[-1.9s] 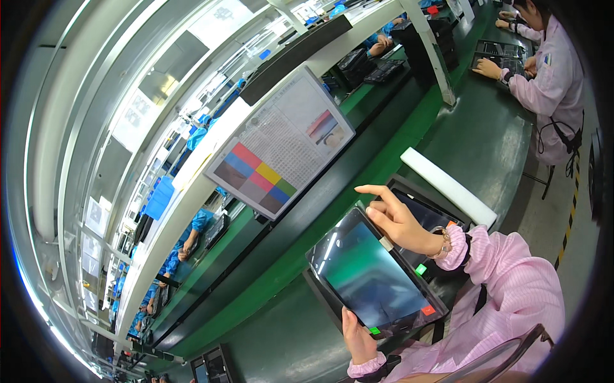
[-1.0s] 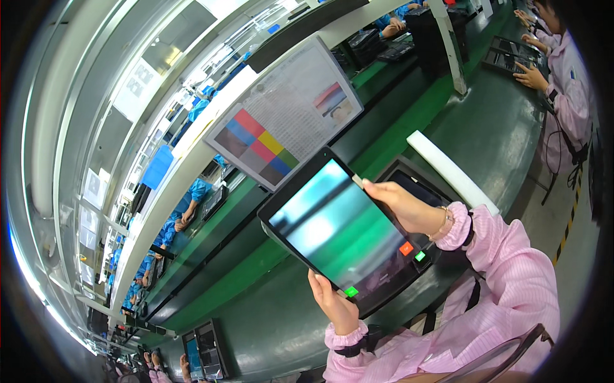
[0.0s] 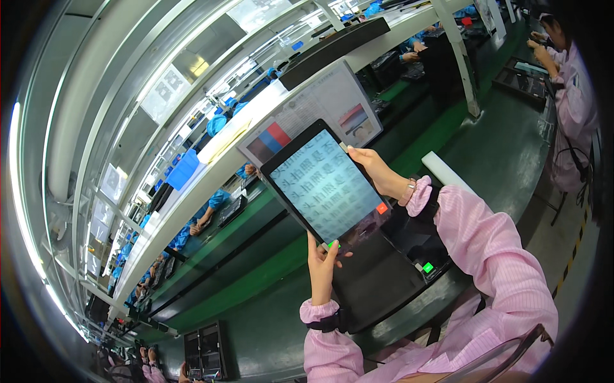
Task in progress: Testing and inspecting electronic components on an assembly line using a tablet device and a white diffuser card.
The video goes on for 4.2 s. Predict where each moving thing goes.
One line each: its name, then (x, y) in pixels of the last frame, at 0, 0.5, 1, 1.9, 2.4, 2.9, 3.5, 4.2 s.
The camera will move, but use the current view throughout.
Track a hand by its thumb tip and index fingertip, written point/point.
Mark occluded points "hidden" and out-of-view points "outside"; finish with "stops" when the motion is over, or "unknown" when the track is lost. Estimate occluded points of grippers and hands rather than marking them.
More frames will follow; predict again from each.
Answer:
black tablet: (324, 187) (329, 186) (344, 218) (348, 210) (345, 215) (344, 216) (344, 217) (354, 235)
left hand: (337, 246)/(311, 228) (337, 243)/(311, 227) (314, 238)/(302, 231) (360, 300)/(315, 283) (361, 301)/(315, 286) (358, 301)/(313, 286) (357, 302)/(313, 287) (326, 304)/(321, 285)
right hand: (349, 150)/(335, 160) (352, 149)/(339, 160) (377, 180)/(365, 191) (402, 183)/(380, 194) (400, 185)/(376, 195) (398, 186)/(377, 200) (396, 186)/(380, 201) (394, 210)/(377, 222)

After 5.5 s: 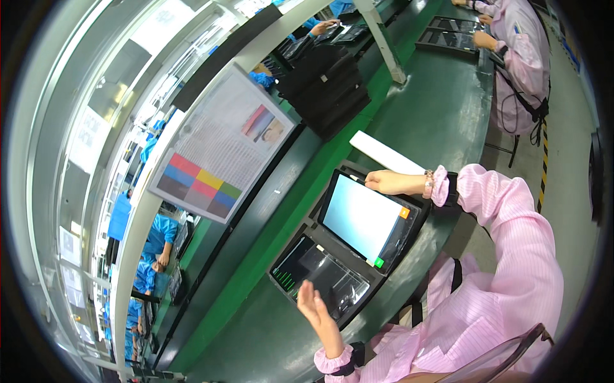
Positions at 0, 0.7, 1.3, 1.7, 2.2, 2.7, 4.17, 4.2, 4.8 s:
black tablet: (365, 217) (332, 275) (345, 283) (320, 271) (262, 219) (248, 199) (297, 242) (295, 240) (287, 245)
left hand: (317, 302)/(305, 289) (319, 308)/(320, 293) (327, 311)/(329, 297) (308, 309)/(308, 295) (256, 277)/(259, 260) (276, 256)/(277, 256) (310, 298)/(275, 289) (317, 301)/(280, 291) (329, 316)/(293, 309)
right hand: (366, 188)/(368, 192) (327, 244)/(317, 232) (319, 227)/(310, 231) (323, 233)/(312, 254) (277, 169)/(263, 184) (259, 152)/(249, 166) (336, 191)/(324, 208) (336, 190)/(324, 207) (331, 197)/(308, 215)

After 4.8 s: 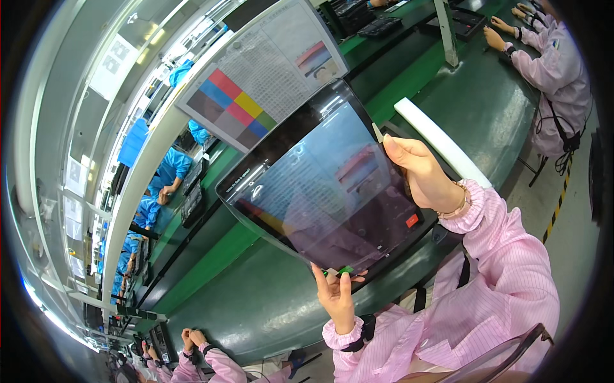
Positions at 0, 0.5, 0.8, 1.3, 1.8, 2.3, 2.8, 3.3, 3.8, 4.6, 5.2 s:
black tablet: (351, 241) (351, 241) (351, 241) (351, 241) (351, 241) (351, 241) (351, 241) (254, 265) (207, 284) stops
black tablet: (324, 187) (322, 184) (324, 183) (324, 184) (336, 189) (402, 205) (402, 183) (302, 235) (240, 270) stops
black two-slot foam tray: (374, 216) (374, 216) (374, 216) (374, 216) (374, 216) (374, 216) (367, 210) (282, 248) (229, 275) stops
white foam diffuser strip: (444, 141) (444, 141) (444, 141) (444, 141) (444, 141) (444, 141) (444, 141) (444, 141) (444, 141) (396, 188) (340, 225)
left hand: (344, 277)/(306, 263) (344, 275)/(307, 262) (346, 275)/(308, 262) (346, 275)/(308, 263) (324, 272)/(318, 251) (365, 241)/(373, 230) (385, 221)/(362, 205) (367, 271)/(366, 254) (342, 286)/(339, 275) (385, 256)/(372, 241) (374, 285)/(367, 269)
right hand: (392, 140)/(362, 155) (390, 139)/(359, 152) (391, 138)/(362, 152) (392, 137)/(361, 151) (402, 144)/(374, 160) (466, 103)/(450, 97) (449, 185)/(445, 172) (345, 239)/(346, 236) (302, 278)/(297, 270) (418, 233)/(412, 206) (430, 92)/(430, 88)

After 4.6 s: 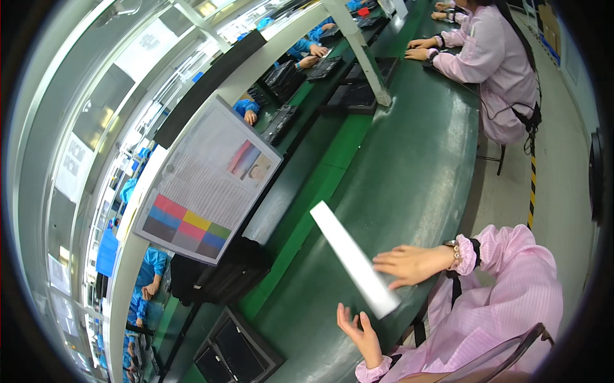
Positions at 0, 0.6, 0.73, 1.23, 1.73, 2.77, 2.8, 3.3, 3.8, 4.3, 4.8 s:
white foam diffuser strip: (354, 259) (315, 303) (313, 306) (309, 312) (295, 324) (281, 336) (281, 336) (281, 336) (281, 336) (281, 336) (325, 298)
black two-slot foam tray: (363, 86) (363, 86) (363, 86) (334, 111) (292, 208) (349, 274) stops
black tablet: (353, 97) (353, 97) (353, 97) (342, 113) (310, 199) (327, 305) stops
black tablet: (374, 71) (374, 71) (374, 71) (344, 92) (295, 182) (362, 246) stops
left hand: (366, 316)/(350, 307) (369, 339)/(357, 328) (371, 344)/(358, 334) (374, 349)/(361, 340) (363, 347)/(348, 337) (326, 352)/(307, 340) (324, 347)/(305, 335) (315, 325)/(299, 315) (314, 332)/(299, 321) (322, 364)/(299, 361) (357, 333)/(336, 326)
right hand: (393, 284)/(380, 262) (370, 142)/(369, 138) (366, 126)/(365, 125) (367, 122)/(363, 111) (353, 218)/(349, 208) (369, 316)/(358, 310) (371, 310)/(361, 304) (387, 275)/(378, 268) (359, 252)/(342, 246) (374, 256)/(359, 249) (379, 333)/(380, 336)

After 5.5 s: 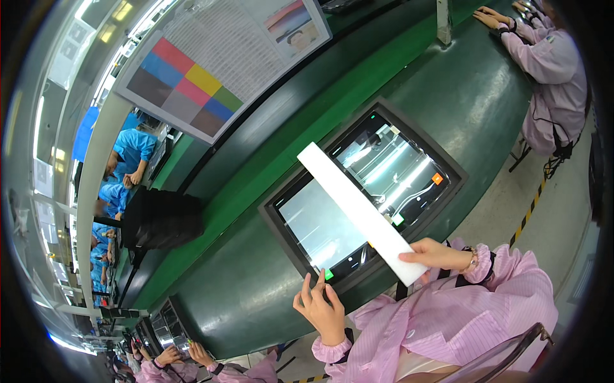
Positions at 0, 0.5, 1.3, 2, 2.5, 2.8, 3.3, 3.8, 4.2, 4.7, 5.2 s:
white foam diffuser strip: (362, 213) (427, 152) (432, 124) (428, 116) stops
black tablet: (324, 227) (324, 227) (324, 227) (324, 227) (324, 227) (324, 227) (315, 228) (322, 241) (328, 245) (316, 225) (253, 125)
left hand: (327, 289)/(326, 289) (403, 254)/(400, 251) (308, 257)/(298, 239) (302, 259)/(285, 242) (335, 298)/(297, 281) (349, 294)/(302, 276) (299, 290)/(281, 267) (300, 285)/(299, 266) (306, 286)/(304, 267) (290, 276)/(289, 258) (280, 211)/(279, 206)
right hand: (403, 258)/(403, 268) (466, 190)/(462, 203) (474, 149)/(479, 167) (401, 172)/(395, 155) (363, 201)/(359, 183) (345, 216)/(351, 193) (330, 223)/(348, 227) (334, 204)/(318, 172) (347, 200)/(329, 169) (342, 184)/(329, 202) (289, 67)/(272, 83)

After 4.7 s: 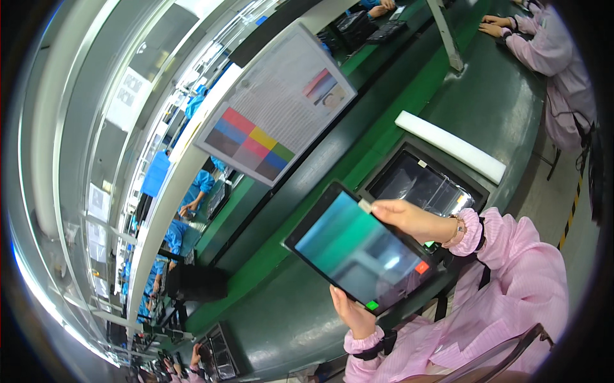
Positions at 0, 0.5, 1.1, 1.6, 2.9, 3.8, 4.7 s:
black tablet: (359, 249) (307, 171) (307, 161) (341, 206) (343, 219) stops
left hand: (336, 292)/(337, 278) (330, 237)/(329, 234) (324, 224)/(324, 224) (308, 237)/(299, 232) (368, 301)/(322, 290) (366, 297)/(322, 286) (365, 296)/(321, 284)
right hand: (374, 211)/(366, 226) (328, 126)/(318, 139) (324, 122)/(315, 133) (368, 163)/(356, 173) (392, 182)/(368, 188) (388, 178)/(367, 184) (384, 176)/(365, 183)

